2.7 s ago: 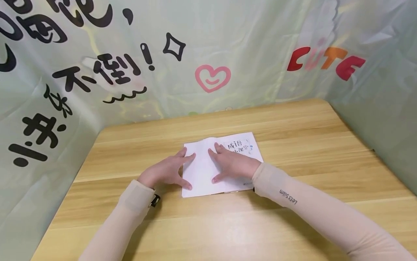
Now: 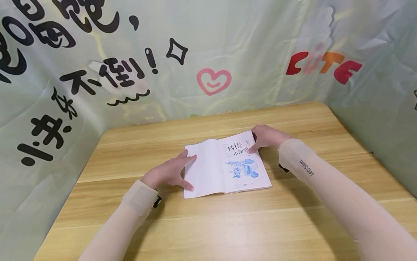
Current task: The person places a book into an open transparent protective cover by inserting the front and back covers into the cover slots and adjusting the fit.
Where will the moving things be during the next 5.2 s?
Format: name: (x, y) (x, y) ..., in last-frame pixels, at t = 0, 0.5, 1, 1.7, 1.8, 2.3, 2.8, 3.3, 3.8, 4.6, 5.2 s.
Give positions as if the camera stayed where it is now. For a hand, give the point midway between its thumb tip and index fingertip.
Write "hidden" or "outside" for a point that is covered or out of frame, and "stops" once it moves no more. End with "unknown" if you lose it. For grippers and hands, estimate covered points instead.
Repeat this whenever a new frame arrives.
yellow paperback book: (223, 165) (223, 165) (223, 165) (223, 164) (223, 164) (223, 162) (225, 160) (225, 160) (221, 160) (215, 162) (214, 164)
right hand: (253, 147) (255, 149) (254, 149) (254, 143) (255, 142) (254, 142) (252, 138) (242, 135) (232, 135) (218, 139) (213, 142)

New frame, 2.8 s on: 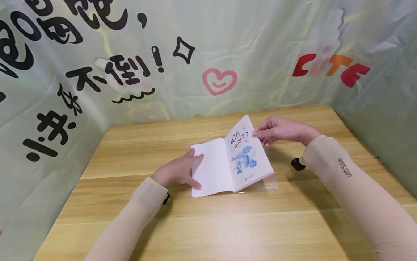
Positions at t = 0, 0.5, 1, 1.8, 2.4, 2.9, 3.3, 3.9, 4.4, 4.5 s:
yellow paperback book: (229, 161) (229, 161) (225, 161) (220, 162) (218, 164) (219, 166) stops
right hand: (257, 139) (248, 136) (237, 136) (223, 140) (218, 142) (214, 146) (212, 147) (210, 150) (207, 152) (207, 152)

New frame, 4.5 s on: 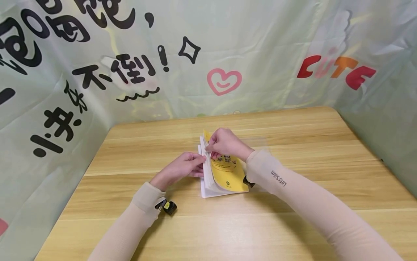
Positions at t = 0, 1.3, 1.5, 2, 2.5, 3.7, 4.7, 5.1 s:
left hand: (211, 162) (209, 162) (209, 161) (208, 163) (206, 166) (200, 170) (197, 172) (200, 169)
right hand: (211, 152) (210, 152) (209, 151) (209, 150) (210, 148) (216, 144) (226, 140) (224, 141)

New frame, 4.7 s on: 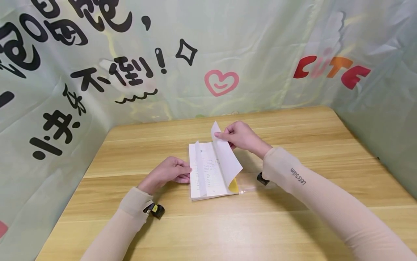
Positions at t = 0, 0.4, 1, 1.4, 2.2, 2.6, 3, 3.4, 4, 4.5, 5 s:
left hand: (195, 173) (198, 169) (194, 168) (208, 164) (232, 157) (233, 161) (232, 162) (231, 164) (234, 165) (235, 166) (237, 168)
right hand: (223, 140) (221, 142) (224, 143) (228, 143) (236, 151) (244, 151) (248, 156) stops

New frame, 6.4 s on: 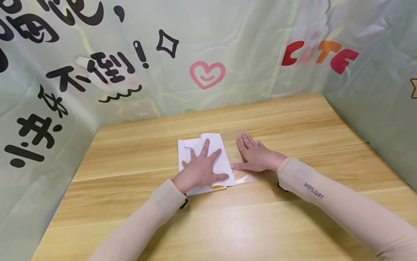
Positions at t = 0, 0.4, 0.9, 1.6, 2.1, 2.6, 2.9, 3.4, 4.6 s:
left hand: (228, 163) (229, 163) (229, 164) (230, 164) (230, 164) (233, 162) (231, 155) (230, 158) (216, 159)

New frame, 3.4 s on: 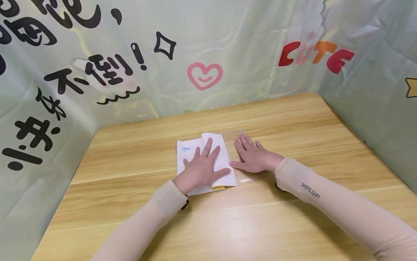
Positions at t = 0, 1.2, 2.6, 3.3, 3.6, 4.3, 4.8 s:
yellow paperback book: (206, 165) (206, 164) (209, 164) (213, 162) (214, 162) stops
left hand: (228, 158) (214, 159) (219, 159) (224, 158) (225, 157) (228, 158) (226, 155)

